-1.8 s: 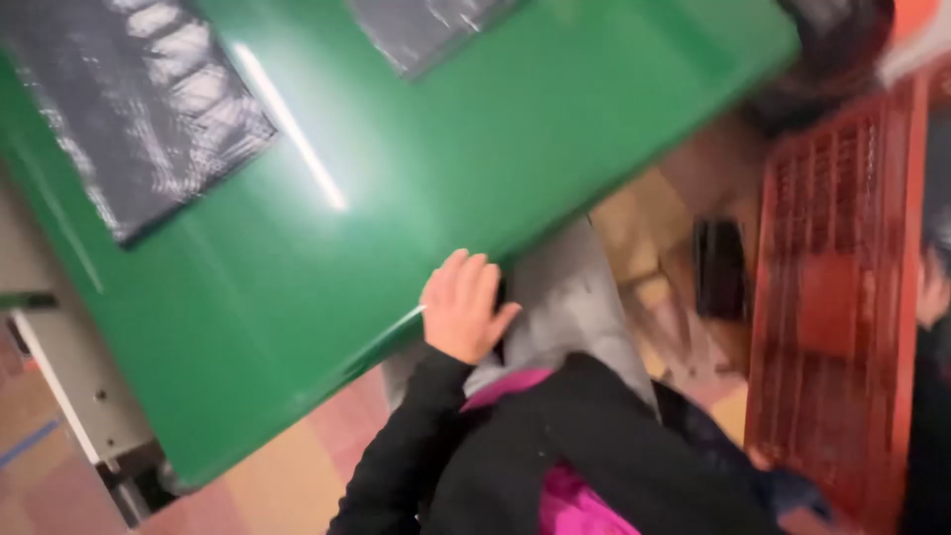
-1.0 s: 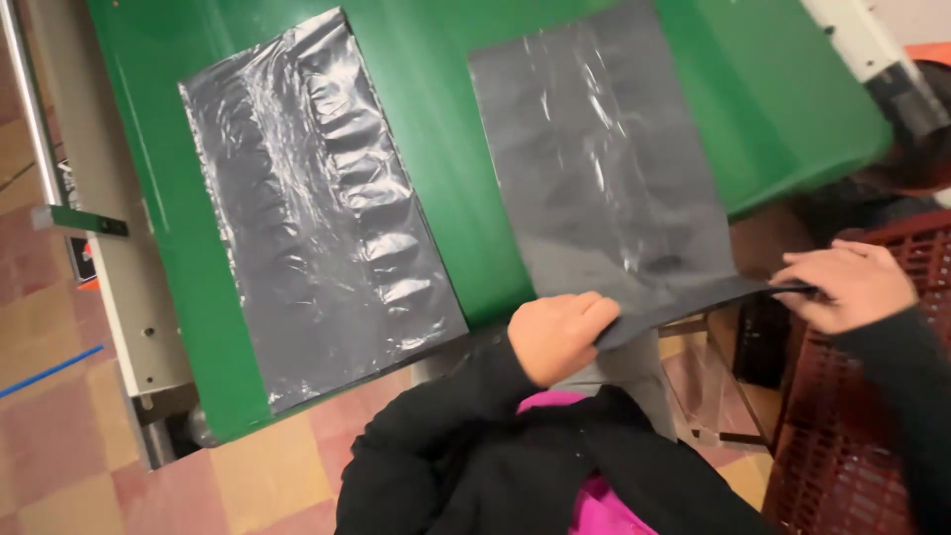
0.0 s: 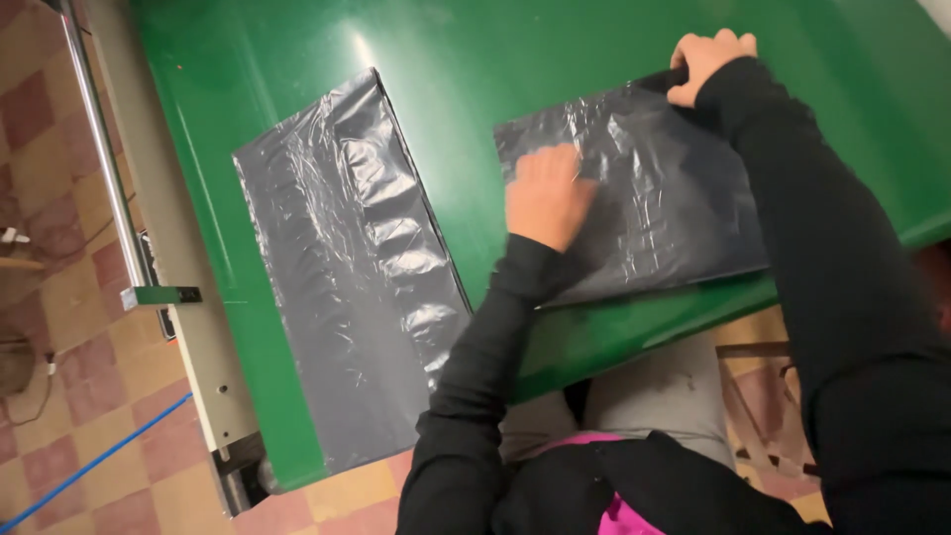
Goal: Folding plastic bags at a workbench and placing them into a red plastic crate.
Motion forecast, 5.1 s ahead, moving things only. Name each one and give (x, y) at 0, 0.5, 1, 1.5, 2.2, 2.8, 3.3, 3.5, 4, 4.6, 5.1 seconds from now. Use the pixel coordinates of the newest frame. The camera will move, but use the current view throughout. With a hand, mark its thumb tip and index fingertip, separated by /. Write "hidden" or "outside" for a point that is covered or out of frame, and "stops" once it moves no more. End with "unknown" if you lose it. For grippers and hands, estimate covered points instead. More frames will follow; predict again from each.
dark gray plastic bag: (636, 193) (637, 236) (638, 248) (684, 242) (691, 248) (637, 229) stops
dark gray plastic bag: (354, 270) (354, 270) (354, 270) (354, 270) (354, 270) (354, 290) (445, 274) (444, 235) (446, 238) (417, 270) (432, 285)
left hand: (592, 188)/(572, 152) (475, 225)/(536, 213) (572, 315)/(563, 305) (622, 206)/(627, 235) (585, 303)/(568, 273) (372, 460)/(361, 446) (282, 347)/(280, 330) (294, 243)/(287, 237) (305, 238)/(287, 231) (261, 324)/(296, 297) (388, 402)/(386, 397)
right hand: (669, 97)/(678, 64) (731, 244)/(719, 239) (690, 292)/(676, 267) (703, 288)/(694, 271) (612, 283)/(610, 232) (450, 419)/(425, 406) (483, 249)/(479, 232) (429, 172)/(435, 157) (413, 172)/(415, 145) (429, 297)/(415, 299) (411, 390)/(390, 378)

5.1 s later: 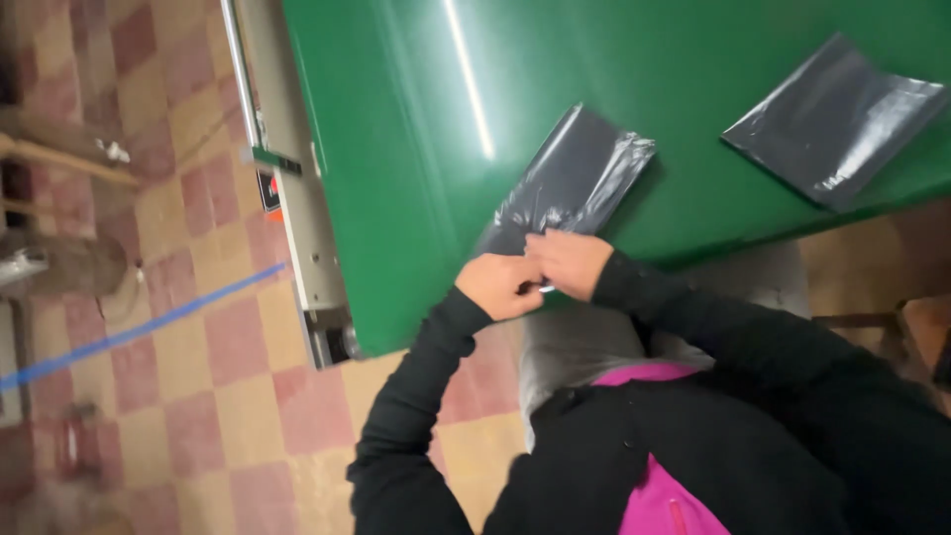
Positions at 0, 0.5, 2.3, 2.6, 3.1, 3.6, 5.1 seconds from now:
dark gray plastic bag: (568, 190) (591, 180) hidden outside hidden hidden hidden
left hand: (533, 284)/(528, 280) (571, 165)/(544, 170) outside (896, 391)/(864, 367) (929, 393)/(889, 375) (945, 459)/outside (943, 428)/outside
right hand: (556, 277)/(537, 260) (630, 195)/(617, 189) unknown

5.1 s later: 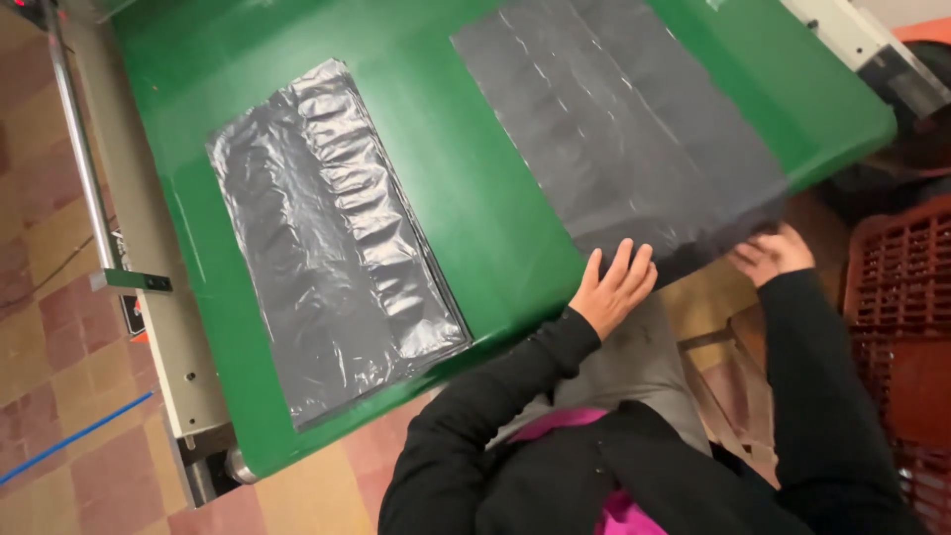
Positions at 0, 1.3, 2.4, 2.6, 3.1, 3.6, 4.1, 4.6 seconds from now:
dark gray plastic bag: (624, 126) (605, 166) (607, 177) (603, 178) (618, 178) (661, 208) (632, 189) (632, 189)
dark gray plastic bag: (334, 245) (334, 245) (334, 245) (334, 245) (334, 245) (334, 245) (334, 245) (329, 267)
left hand: (633, 287)/(650, 260) (513, 108)/(498, 110) (504, 125)/(565, 142) (475, 158)/(530, 162) (576, 246)/(570, 233) (620, 185)/(600, 195) (536, 333)/(492, 281) (383, 418)/(367, 400)
right hand: (768, 245)/(775, 219) (644, 73)/(657, 50) (636, 85)/(645, 71) (686, 152)/(684, 144) (643, 217)/(635, 198) (686, 232)/(692, 219) (610, 270)/(627, 255) (423, 377)/(396, 371)

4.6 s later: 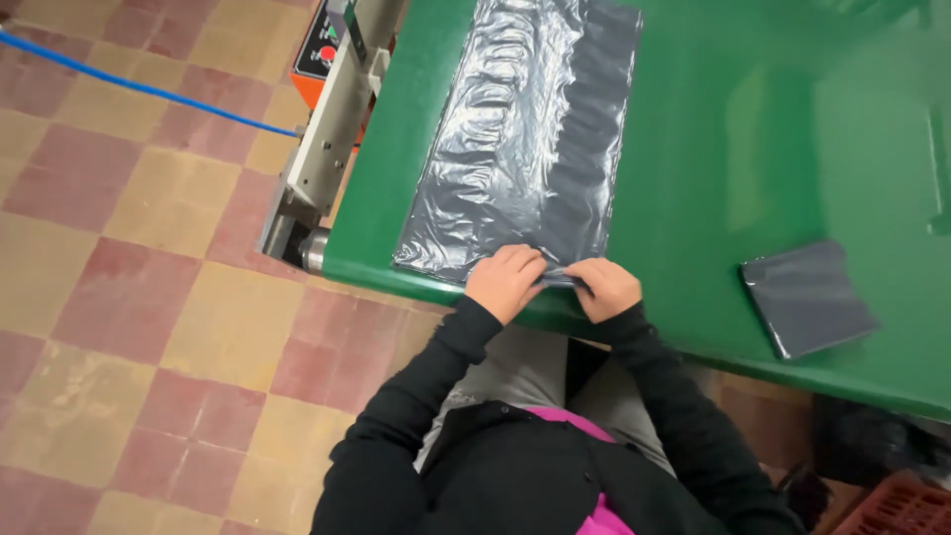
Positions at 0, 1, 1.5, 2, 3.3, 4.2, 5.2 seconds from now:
dark gray plastic bag: (528, 137) (575, 178) (574, 172) (584, 181) (765, 276) hidden hidden
left hand: (529, 289)/(536, 264) (521, 60)/(508, 55) (470, 81)/(518, 106) (534, 204)/(530, 199) (843, 242)/(825, 222) (922, 372)/(943, 337) (733, 373)/(769, 338)
right hand: (580, 287)/(571, 263) (623, 94)/(641, 66) (666, 149)/(664, 139) (585, 229)/(583, 190) (870, 294)/(928, 291) unknown

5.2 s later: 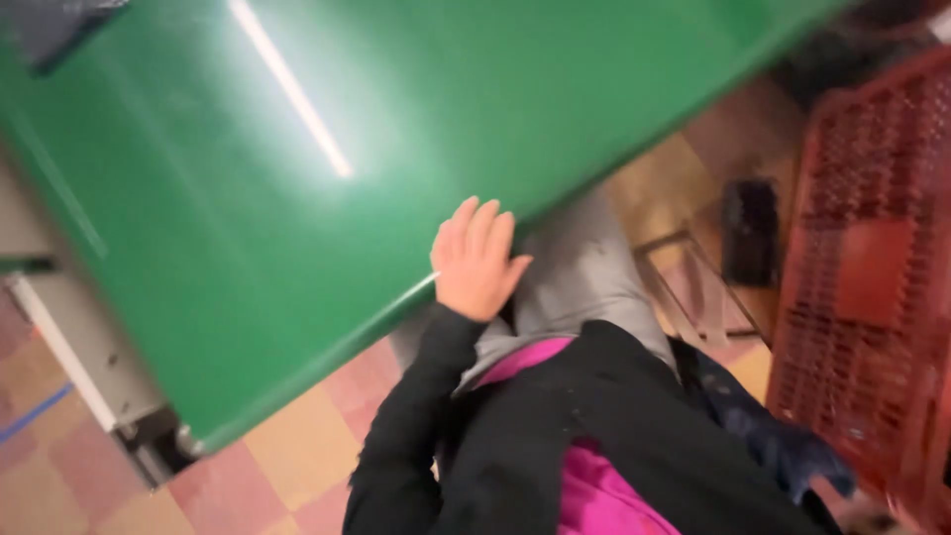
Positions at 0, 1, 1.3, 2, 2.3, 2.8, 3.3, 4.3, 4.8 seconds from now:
dark gray plastic bag: hidden (490, 123) (505, 95) (507, 103) (508, 117) (505, 134) (521, 162) (551, 106) (554, 108)
dark gray plastic bag: (56, 24) (56, 24) (56, 24) (56, 24) (56, 24) (56, 24) (56, 24) (56, 24) (92, 212)
left hand: (522, 258)/(503, 214) (436, 250)/(423, 240) (368, 70)/(360, 82) (425, 74)/(401, 59) (342, 120)/(413, 92) (437, 209)/(392, 174) (479, 163)/(487, 178) (382, 204)/(333, 170) (296, 266)/(250, 251)
right hand: (823, 224)/(851, 189) (643, 147)/(641, 129) outside (499, 6)/outside (514, 15)/(513, 5) (574, 147)/(562, 136) (521, 231)/(486, 214) (484, 183)/(464, 125) (318, 176)/(306, 154)

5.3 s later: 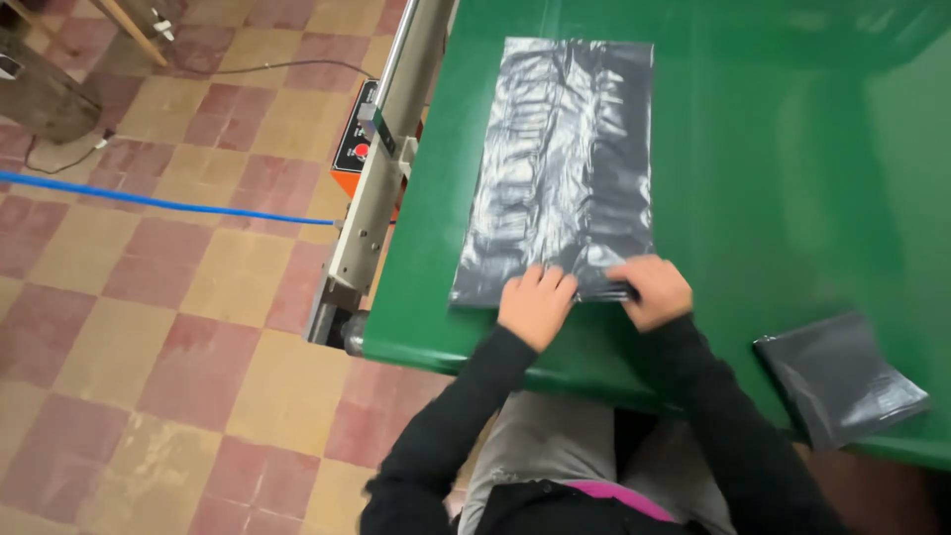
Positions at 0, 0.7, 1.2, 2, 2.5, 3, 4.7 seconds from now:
dark gray plastic bag: (562, 171) (604, 220) (598, 226) (601, 258) (641, 284) (670, 273) hidden
left hand: (561, 291)/(562, 282) (528, 146)/(520, 143) (521, 151)/(511, 148) (535, 237)/(521, 214) (600, 318)/(595, 313) (675, 240)/(652, 234) (915, 497)/(947, 477)
right hand: (622, 287)/(614, 271) (690, 152)/(703, 148) (644, 156)/(656, 132) (685, 302)/(684, 298) (610, 346)/(607, 324) (702, 298)/(697, 286) unknown

